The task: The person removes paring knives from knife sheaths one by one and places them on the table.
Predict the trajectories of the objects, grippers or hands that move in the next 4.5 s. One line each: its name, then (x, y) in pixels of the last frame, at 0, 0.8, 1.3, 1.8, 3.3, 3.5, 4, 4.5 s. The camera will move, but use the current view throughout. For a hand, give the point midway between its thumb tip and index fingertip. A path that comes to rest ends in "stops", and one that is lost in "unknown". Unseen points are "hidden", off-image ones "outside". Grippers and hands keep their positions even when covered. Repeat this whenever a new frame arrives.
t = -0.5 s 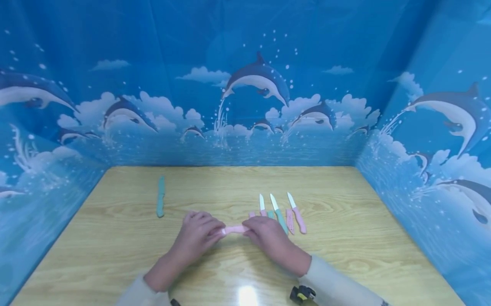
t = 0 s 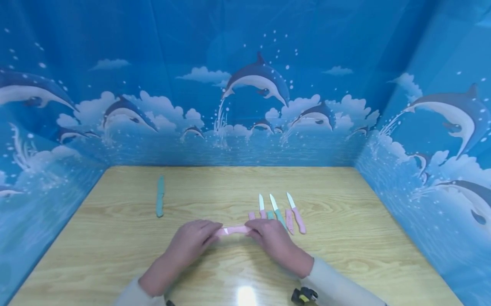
left hand: (219, 232) (216, 230) (215, 230) (214, 230) (212, 230) stops
right hand: (244, 231) (248, 229) (249, 228) (251, 229) (253, 230) stops

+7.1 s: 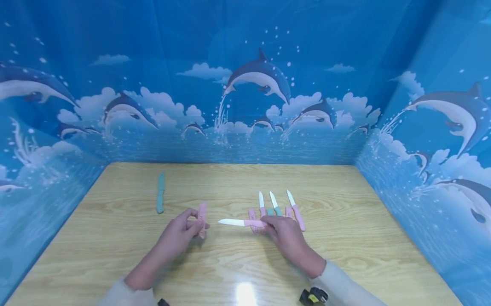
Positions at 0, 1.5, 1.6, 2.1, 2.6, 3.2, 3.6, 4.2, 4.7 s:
pink paring knife: (246, 223) (254, 210) (257, 209) (263, 205) (262, 208) (262, 209) (256, 207) (254, 205) (253, 204)
pink knife sheath: (202, 219) (203, 222) (203, 222) (205, 223) (206, 222) (212, 221) (217, 218) (223, 215) (228, 215)
left hand: (202, 222) (203, 224) (204, 224) (206, 225) (206, 224) (212, 222) (216, 219) (221, 215) (225, 214)
right hand: (261, 226) (256, 224) (256, 224) (254, 223) (255, 226) (255, 225) (252, 222) (249, 217) (250, 216)

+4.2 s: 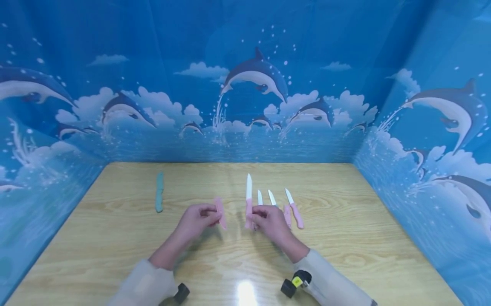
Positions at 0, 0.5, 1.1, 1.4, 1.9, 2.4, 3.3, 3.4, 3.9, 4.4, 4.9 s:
pink paring knife: (249, 201) (249, 201) (244, 200) (243, 202) (240, 206) (240, 209) (241, 210) (246, 209) stops
pink knife sheath: (221, 213) (226, 213) (230, 213) (231, 214) (232, 215) (234, 218) stops
left hand: (220, 214) (224, 212) (227, 214) (229, 215) (229, 216) (230, 218) (230, 216) (230, 215) (207, 198) (179, 188) (155, 186)
right hand: (248, 215) (248, 214) (245, 214) (244, 216) (243, 215) (242, 219) (242, 218) (243, 217) (224, 214) (199, 217) (189, 219)

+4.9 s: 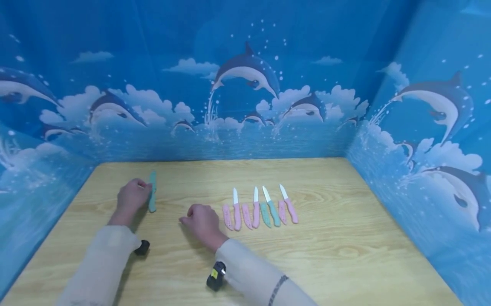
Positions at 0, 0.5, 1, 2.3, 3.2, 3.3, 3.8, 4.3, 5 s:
mint green paring knife: (153, 197) (153, 197) (153, 197) (153, 200) (167, 199) (170, 200) (184, 207) (200, 222) (222, 230)
mint green knife sheath: (153, 180) (153, 180) (153, 180) (152, 183) (171, 178) (174, 176) (189, 181) (201, 192) (197, 218)
left hand: (147, 186) (143, 189) (148, 194) (150, 196) (169, 192) (171, 193) (186, 198) (202, 212) (209, 224)
right hand: (182, 219) (167, 222) (157, 220) (156, 215) (168, 217) (167, 219) (179, 229) (200, 246) (238, 238)

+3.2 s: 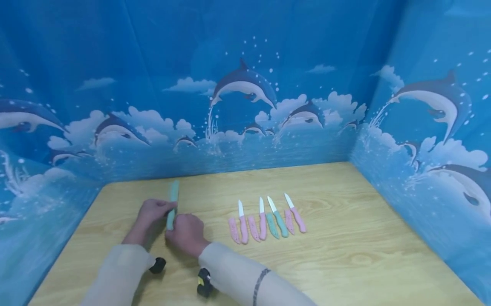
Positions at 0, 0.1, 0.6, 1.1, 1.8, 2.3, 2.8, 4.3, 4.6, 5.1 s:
mint green paring knife: (172, 213) (174, 214) (189, 220) (205, 235) (227, 242) (242, 240) stops
mint green knife sheath: (174, 192) (178, 191) (192, 194) (204, 205) (201, 232) (214, 239) (219, 242) (218, 240) (220, 240) (220, 245)
left hand: (173, 207) (175, 207) (190, 211) (207, 224) (214, 237) (212, 240) (215, 243) (211, 244) (216, 239) (222, 246)
right hand: (172, 232) (172, 234) (184, 244) (206, 260) (244, 250) (261, 239) (268, 235) stops

